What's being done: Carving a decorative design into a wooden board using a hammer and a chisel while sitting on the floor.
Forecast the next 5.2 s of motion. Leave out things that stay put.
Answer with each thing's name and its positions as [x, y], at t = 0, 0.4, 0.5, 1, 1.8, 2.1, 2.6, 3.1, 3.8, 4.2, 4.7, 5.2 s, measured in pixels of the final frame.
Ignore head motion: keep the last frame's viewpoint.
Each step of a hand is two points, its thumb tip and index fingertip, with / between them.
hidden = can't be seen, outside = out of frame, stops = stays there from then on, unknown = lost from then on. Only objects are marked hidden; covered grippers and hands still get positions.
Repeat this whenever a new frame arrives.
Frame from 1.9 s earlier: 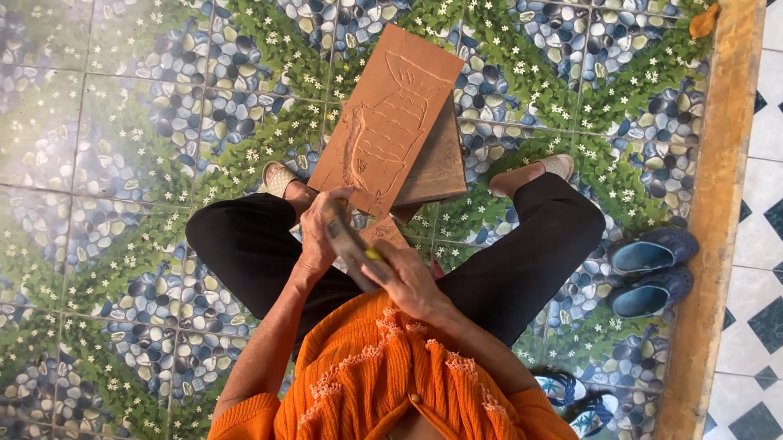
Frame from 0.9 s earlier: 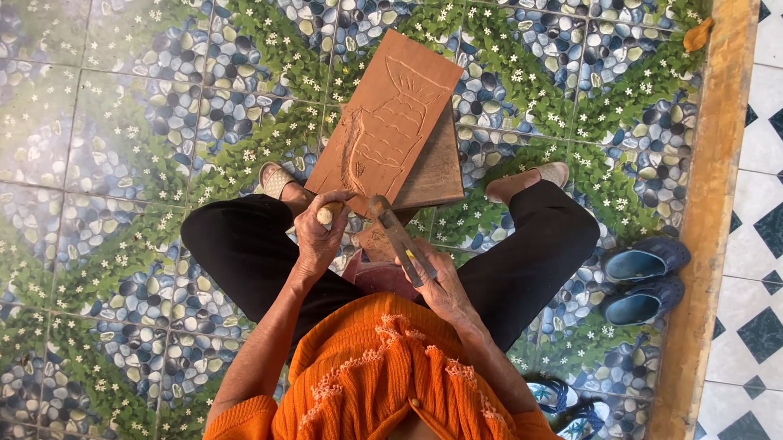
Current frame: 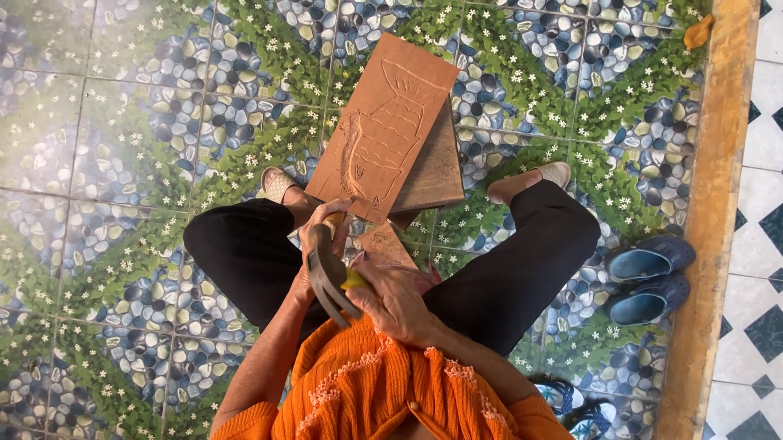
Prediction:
wooden board with fish carving: [383, 128] [383, 128] [383, 128] [380, 128] [398, 141] [404, 135] [389, 141] stops
claw hammer with yellow and black handle: [352, 280] [371, 257] [410, 231] [447, 185] [440, 193] [437, 187] [440, 198] [440, 200] [440, 200] [436, 197] [429, 192] [426, 204]
wooden-handled chisel: [335, 220] [332, 213] [321, 214] [306, 217] [316, 188] [315, 162] [301, 157] [326, 177] [333, 184] [331, 199] [322, 211] [332, 216]
left hand: [356, 218]/[350, 207] [351, 215]/[345, 205] [343, 207]/[340, 200] [316, 190]/[304, 195] [340, 191]/[324, 179] [342, 173]/[323, 160] [314, 156]/[303, 150] [344, 179]/[331, 167] [353, 182]/[339, 173] [349, 199]/[338, 187] [341, 206]/[333, 196] [345, 212]/[341, 204]
right hand: [352, 285]/[347, 287] [377, 254]/[368, 264] [411, 231]/[392, 237] [437, 192]/[433, 190] [439, 198]/[427, 197] [436, 196]/[426, 193] [442, 204]/[428, 201] [444, 219]/[431, 214] [443, 220]/[431, 214] [437, 218]/[428, 214] [427, 217]/[427, 218] [426, 231]/[429, 224]

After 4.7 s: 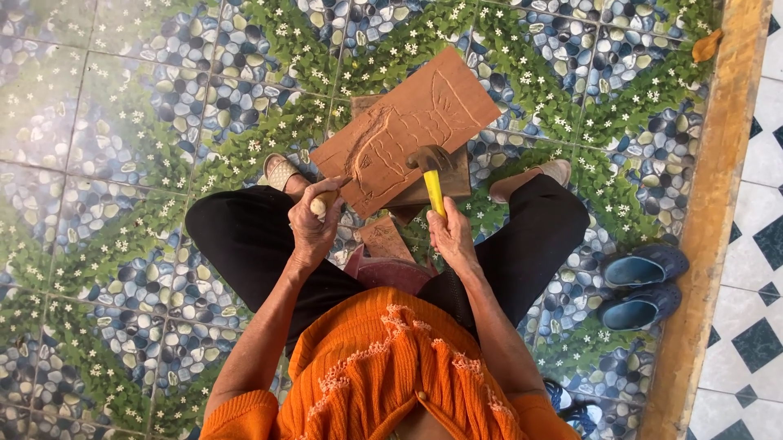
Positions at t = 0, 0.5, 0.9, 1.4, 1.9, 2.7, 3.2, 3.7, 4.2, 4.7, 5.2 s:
wooden board with fish carving: [405, 132] [405, 132] [405, 132] [405, 132] [405, 132] [405, 132] [405, 132] [400, 128] [419, 160] [417, 151] [417, 151]
claw hammer with yellow and black handle: [432, 186] [429, 198] [414, 240] [352, 282] [353, 289] [349, 272] [417, 207] [478, 172] [477, 177] [478, 181] [474, 185]
wooden-handled chisel: [327, 199] [336, 205] [334, 214] [334, 216] [332, 214] [327, 206] [296, 191] [316, 145] [332, 162] [328, 82] [345, 143]
left hand: [346, 195]/[339, 184] [349, 202]/[346, 194] [347, 211]/[342, 203] [354, 218]/[344, 202] [350, 213]/[341, 203] [345, 202]/[334, 192] [320, 180]/[316, 176] [338, 158]/[324, 136] [345, 181]/[347, 151] [363, 84]/[333, 63] [362, 151]/[355, 134]
right hand: [429, 211]/[429, 212] [428, 226]/[430, 219] [409, 254]/[420, 239] [372, 297]/[366, 278] [368, 303]/[365, 281] [366, 281]/[360, 266] [428, 229]/[412, 230] [462, 193]/[459, 190] [460, 197]/[458, 194] [462, 205]/[459, 199] [465, 204]/[457, 201]

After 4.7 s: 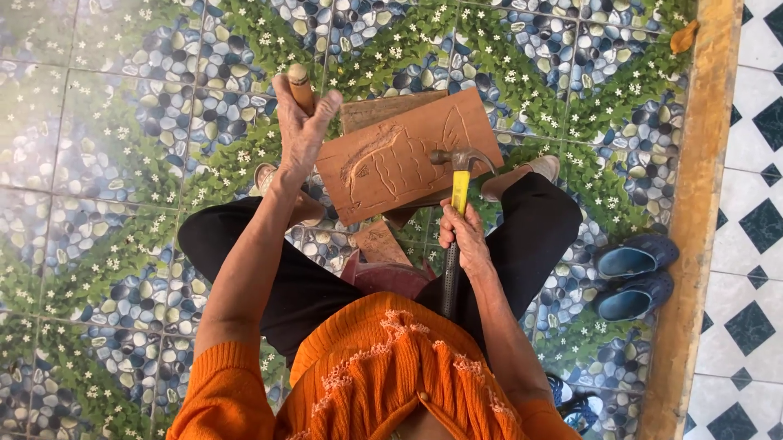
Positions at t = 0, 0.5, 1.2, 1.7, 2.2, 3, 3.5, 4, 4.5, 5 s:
claw hammer with yellow and black handle: [461, 185] [459, 188] [457, 192] [457, 191] [459, 190] [442, 186] [350, 285] [341, 290] [348, 282] [350, 293]
wooden-handled chisel: [303, 98] [325, 157] [318, 183] [317, 188] [315, 206] [319, 230] [318, 224] [328, 231] [324, 227] [319, 228]
left hand: [337, 97]/[308, 79] [342, 163]/[334, 147] [332, 188]/[329, 173] [333, 195]/[333, 181] [334, 188]/[330, 204] [333, 219]/[331, 219] [331, 218]/[326, 212] [338, 222]/[333, 218] [332, 215]/[327, 212] [327, 215]/[325, 213]
right hand: [448, 209]/[444, 204] [451, 207]/[443, 205] [447, 209]/[441, 209] [446, 209]/[442, 210] [447, 208]/[442, 209] [431, 207]/[433, 214] [363, 298]/[360, 284] [360, 302]/[351, 289] [358, 294]/[353, 276] [362, 304]/[353, 294]

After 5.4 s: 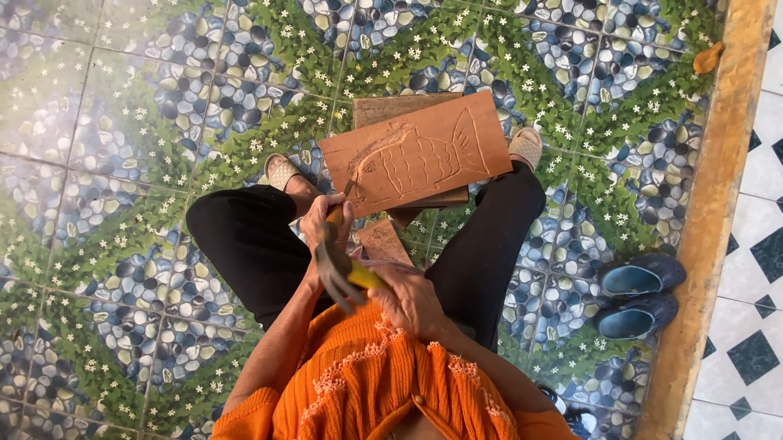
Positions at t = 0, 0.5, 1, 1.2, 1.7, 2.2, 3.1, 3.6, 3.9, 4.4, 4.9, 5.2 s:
claw hammer with yellow and black handle: [360, 276] [363, 290] [365, 270] [364, 285] [360, 269] [365, 278] [364, 263] [367, 261] [359, 285] [411, 247] [522, 211] [532, 216]
wooden-handled chisel: [335, 215] [335, 216] [336, 210] [337, 212] [336, 208] [334, 208] [337, 202] [336, 201] [336, 201] [333, 201] [364, 134] [399, 123]
left hand: [346, 203]/[343, 200] [349, 205]/[344, 202] [344, 200]/[340, 199] [348, 199]/[343, 196] [345, 198]/[340, 197] [347, 197]/[338, 196] [350, 191]/[340, 191] [347, 193]/[339, 191] [347, 190]/[338, 187] [348, 191]/[339, 186] [367, 135]/[372, 105] [425, 129]/[420, 92]
right hand: [375, 282]/[370, 276] [370, 307]/[368, 285] [374, 281]/[366, 270] [371, 300]/[369, 278] [372, 280]/[366, 267] [373, 292]/[369, 275] [376, 278]/[373, 260] [379, 270]/[375, 266] [369, 300]/[362, 282] [418, 259]/[408, 258] [505, 228]/[501, 227] [512, 234]/[508, 232]

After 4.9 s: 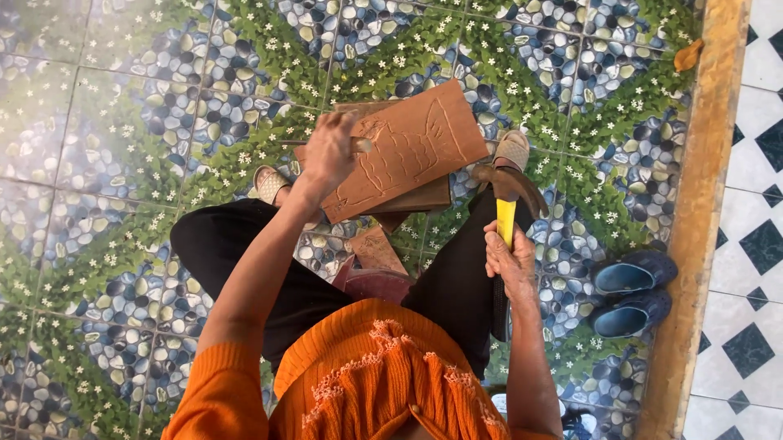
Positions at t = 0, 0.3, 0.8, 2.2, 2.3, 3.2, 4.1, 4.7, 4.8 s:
wooden board with fish carving: [391, 152] [394, 149] [403, 171] stops
claw hammer with yellow and black handle: [505, 214] [516, 219] [532, 228] [523, 225] [524, 224] [431, 255] [343, 289] stops
wooden-handled chisel: [349, 144] [384, 131] [415, 149] [312, 193] [313, 195] [317, 204] [325, 207] stops
left hand: [352, 145]/[355, 115] [410, 136]/[403, 100] [434, 162]/[447, 142] [326, 189]/[317, 186] [330, 193]/[320, 188] [333, 197]/[326, 191] [337, 203]/[336, 193] stops
right hand: [489, 232]/[486, 230] [497, 237]/[494, 235] [512, 244]/[508, 243] [505, 245]/[503, 242] [505, 245]/[503, 242] [436, 268]/[430, 268] [354, 297]/[353, 279] [358, 290]/[357, 277] [357, 296]/[356, 283]

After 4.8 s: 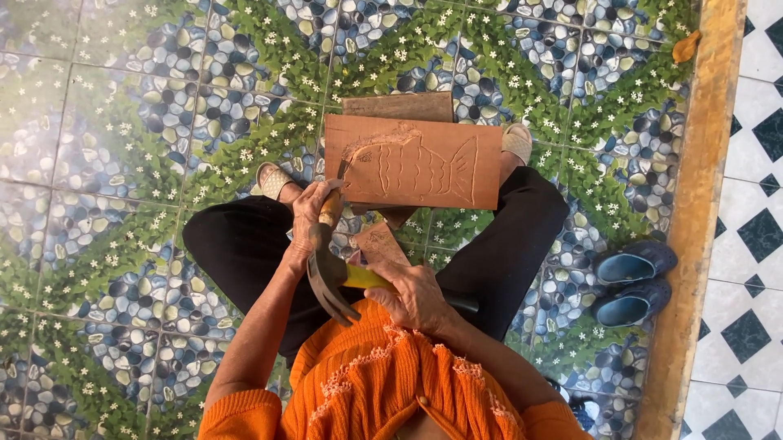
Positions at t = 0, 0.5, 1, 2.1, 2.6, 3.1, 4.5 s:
claw hammer with yellow and black handle: [356, 276] [359, 264] [463, 224] [504, 228] [502, 227] [494, 227] [438, 216]
wooden-handled chisel: [333, 203] [332, 200] [316, 176] [326, 174] [328, 170] [343, 173] [383, 166]
left hand: [343, 197]/[343, 182] [347, 192]/[344, 178] [338, 167]/[324, 170] [343, 162]/[328, 168] [346, 162]/[329, 165] [361, 165]/[351, 164] [401, 182]/[393, 163]
right hand: [368, 285]/[366, 272] [370, 274]/[372, 265] [469, 242]/[456, 243] [505, 245]/[489, 248] [505, 243]/[489, 247] [494, 244]/[481, 247] [442, 234]/[428, 241]

